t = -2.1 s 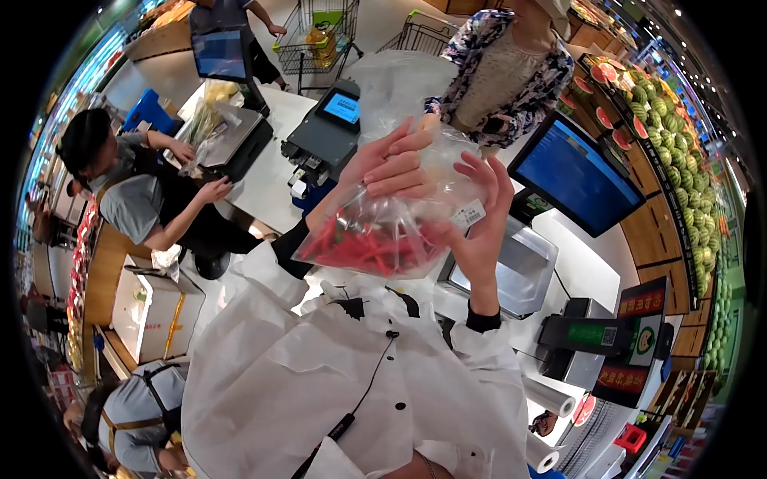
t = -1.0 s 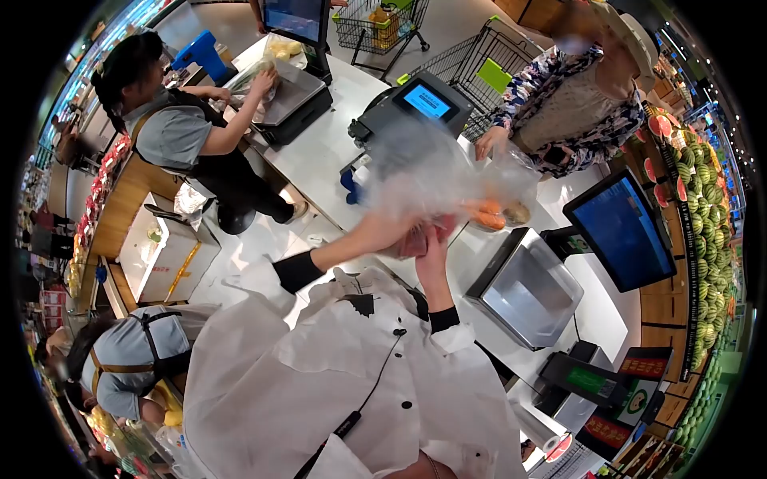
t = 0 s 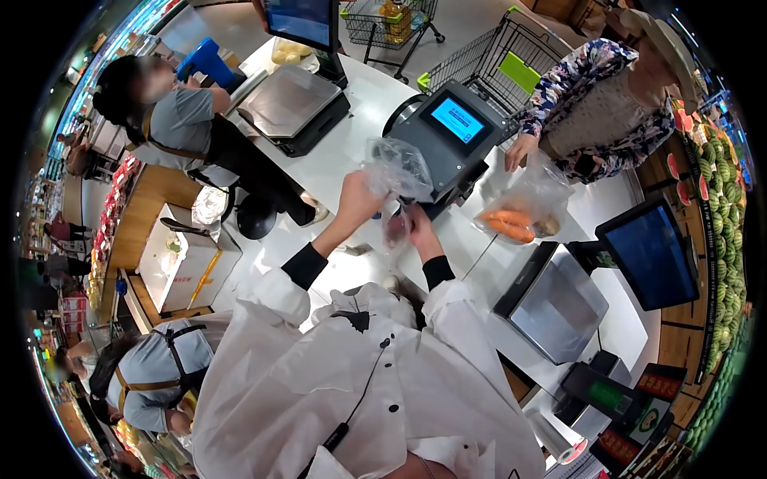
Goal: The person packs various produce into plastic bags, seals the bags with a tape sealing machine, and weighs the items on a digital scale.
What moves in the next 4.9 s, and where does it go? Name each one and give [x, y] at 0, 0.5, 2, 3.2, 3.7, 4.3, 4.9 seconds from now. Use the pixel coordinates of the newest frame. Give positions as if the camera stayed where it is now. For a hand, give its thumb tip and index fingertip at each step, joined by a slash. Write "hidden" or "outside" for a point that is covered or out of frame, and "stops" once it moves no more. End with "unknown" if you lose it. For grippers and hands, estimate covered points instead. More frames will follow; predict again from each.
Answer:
clear bag of red chili peppers: [397, 216] [483, 249] [506, 93] hidden hidden hidden hidden
clear bag of carrots: [508, 222] [508, 222] [510, 219] [569, 315] stops
left hand: [392, 188]/[389, 180] [495, 206]/[491, 199] [451, 277]/[449, 273] [564, 311]/[567, 293] [498, 278]/[495, 271] [515, 298]/[514, 294] [546, 302]/[543, 301]
right hand: [406, 200]/[397, 197] [496, 276]/[489, 268] [527, 192]/[523, 193] [614, 358]/[611, 353] [601, 369]/[610, 366] [621, 284]/[630, 280] [542, 384]/[543, 382]

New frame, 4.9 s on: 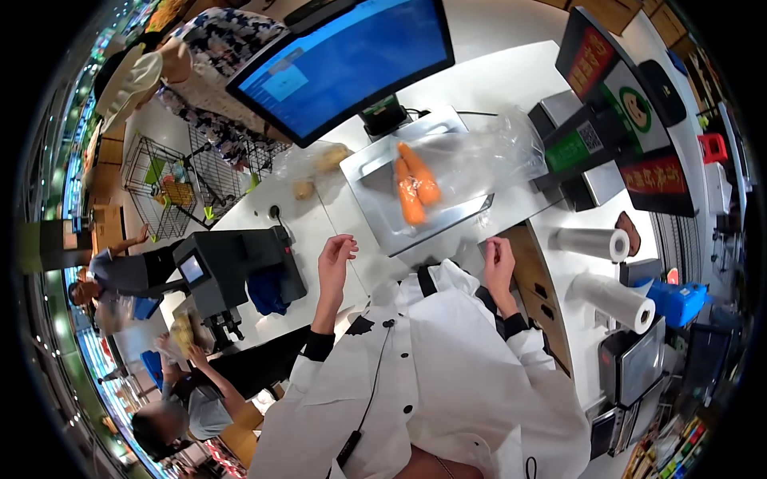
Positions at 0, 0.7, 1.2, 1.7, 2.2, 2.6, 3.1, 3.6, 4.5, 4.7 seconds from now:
clear bag of carrots: [421, 181] [421, 181] [421, 181] [415, 167] [418, 195] [386, 219] [325, 286] [292, 304] [259, 334] [267, 341]
white price label: hidden hidden hidden [500, 198] [523, 204] [457, 209] [344, 221] [311, 257] [244, 339] [236, 344]
left hand: [348, 241]/[353, 238] [354, 252]/[356, 247] [428, 222]/[419, 198] [469, 189]/[454, 133] [426, 158]/[432, 164] [357, 186]/[364, 198] [187, 309]/[229, 332] [167, 366]/[218, 365] [162, 334]/[176, 363] [172, 335]/[186, 366]
right hand: [490, 245]/[489, 243] [489, 229]/[489, 228] [498, 202]/[502, 194] [502, 203]/[506, 201] [501, 227]/[524, 210] [408, 217]/[395, 200] [347, 265]/[344, 227] [291, 325]/[259, 304] [236, 334]/[228, 320] [238, 361]/[214, 326]

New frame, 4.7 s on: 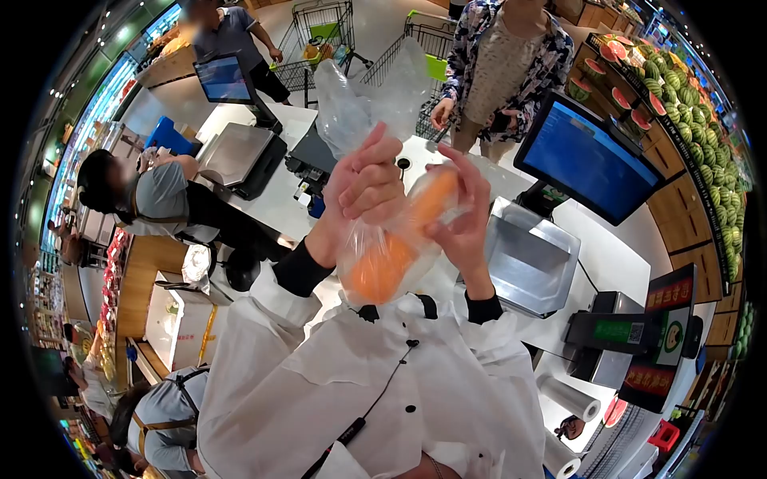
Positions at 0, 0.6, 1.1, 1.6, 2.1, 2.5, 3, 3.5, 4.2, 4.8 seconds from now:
clear bag of carrots: [393, 237] [379, 239] [407, 250] [368, 226] [316, 217] [318, 213] [407, 204] [456, 112] [497, 101] [497, 101]
clear bag of potatoes: [463, 183] [463, 183] [463, 183] [463, 183] [463, 183] [463, 183] [463, 183] [462, 183] [456, 190] [497, 244]
left hand: [376, 128]/[355, 161] [372, 133]/[364, 176] [367, 150]/[373, 177] [342, 205]/[344, 192] [303, 185]/[304, 183] [309, 187]/[305, 186] [396, 165]/[396, 159] [437, 86]/[432, 91] [440, 153]/[439, 135] [518, 228]/[514, 218]
right hand: [423, 225]/[446, 180] [469, 224]/[480, 190] [381, 245]/[418, 207] [389, 228]/[374, 225] [333, 211]/[325, 212] [341, 211]/[333, 213] [446, 249]/[456, 241] [475, 189]/[500, 171] [476, 159]/[475, 167] [528, 180]/[525, 195]

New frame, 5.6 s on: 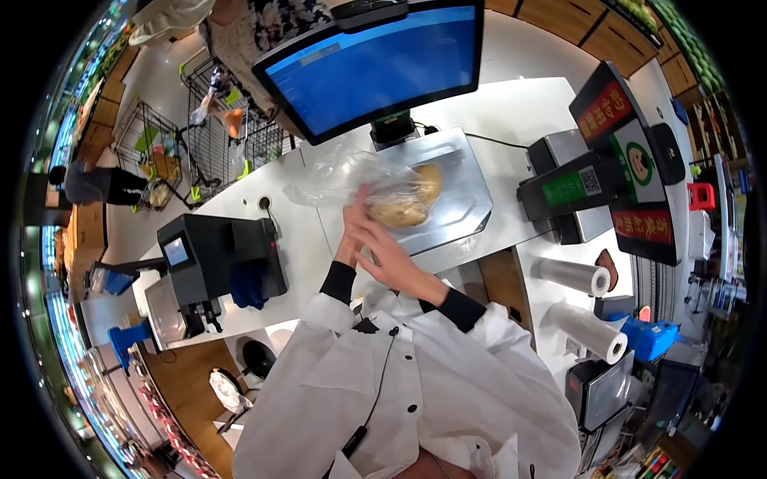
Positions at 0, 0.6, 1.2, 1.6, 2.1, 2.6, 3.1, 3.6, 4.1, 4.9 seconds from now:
clear bag of potatoes: [404, 198] [398, 200] [398, 200] [398, 200] [398, 200] [402, 197] [430, 199] [398, 265] [329, 271] [219, 316]
white price label: hidden hidden hidden hidden [489, 220] [516, 224] [490, 194] [444, 195] [338, 204] [319, 290]
left hand: [362, 194]/[368, 195] [314, 269]/[325, 275] [319, 277]/[330, 279] [338, 251]/[345, 253] [344, 245]/[351, 247] [371, 168]/[370, 166] [423, 167]/[421, 179] [380, 208]/[398, 253] [166, 268]/[182, 299] [131, 284]/[137, 308]
right hand: [359, 257]/[352, 235] [390, 207]/[386, 189] [386, 185]/[382, 174] [506, 241]/[510, 234] [487, 224]/[491, 218] [513, 236]/[519, 229] [462, 220]/[489, 200] [378, 235]/[357, 235] [319, 286]/[343, 203] [334, 309]/[327, 269]

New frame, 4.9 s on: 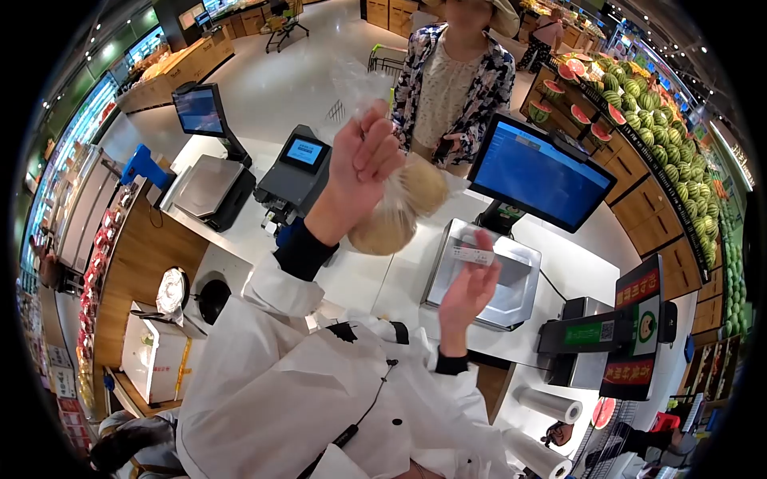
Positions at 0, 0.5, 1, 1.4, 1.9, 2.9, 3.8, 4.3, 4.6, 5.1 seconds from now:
clear bag of potatoes: [398, 206] [372, 215] [361, 252] [356, 252] [337, 257] [293, 255] [321, 288] [297, 260] [288, 253] [301, 261]
white price label: [473, 255] [454, 205] [412, 240] [395, 243] [355, 264] [289, 267] hidden hidden hidden hidden
left hand: [374, 111]/[365, 126] [343, 117]/[328, 135] [328, 144]/[311, 171] [320, 155]/[303, 175] [302, 154]/[286, 169] [250, 171]/[238, 179] [289, 260]/[295, 242] [275, 221]/[273, 213] [266, 208]/[264, 212] [298, 240]/[294, 226]
right hand: [483, 271]/[484, 249] [460, 203]/[450, 203] [420, 238]/[401, 222] [378, 265]/[384, 219] [363, 229]/[352, 230] [273, 283]/[296, 228] [342, 272]/[320, 276] [308, 242]/[294, 248] [296, 229]/[280, 234] [315, 241]/[296, 245]

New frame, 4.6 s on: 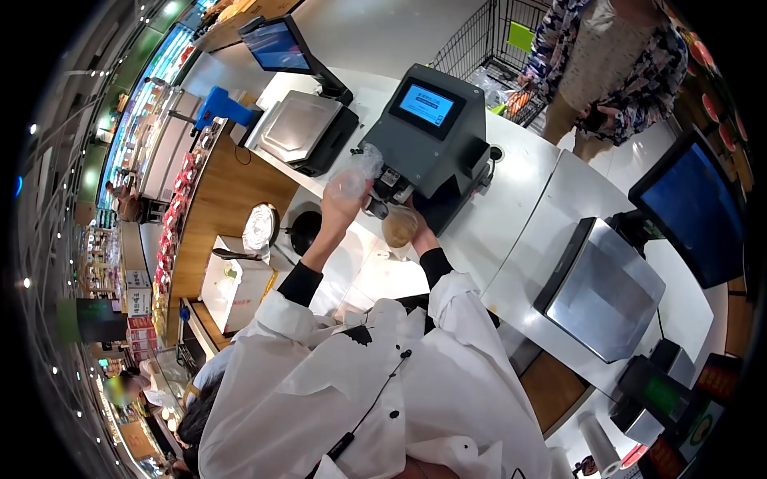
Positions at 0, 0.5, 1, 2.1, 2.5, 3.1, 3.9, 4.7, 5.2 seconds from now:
clear bag of potatoes: [397, 222] [412, 241] [550, 226] [560, 76] hidden hidden hidden hidden hidden
left hand: [371, 180]/[368, 182] [412, 232]/[408, 212] [553, 184]/[557, 181] [547, 214]/[542, 216] [410, 337]/[412, 341] [390, 353]/[395, 351] [407, 399]/[410, 397] [438, 419]/[440, 414] [428, 413]/[425, 406]
right hand: [409, 191]/[388, 193] [432, 213]/[408, 213] [555, 259]/[539, 251] [587, 394]/[579, 386] [574, 421]/[558, 428] outside/[422, 454] [430, 346]/[431, 347] [510, 329]/[506, 327] [494, 325]/[491, 323]

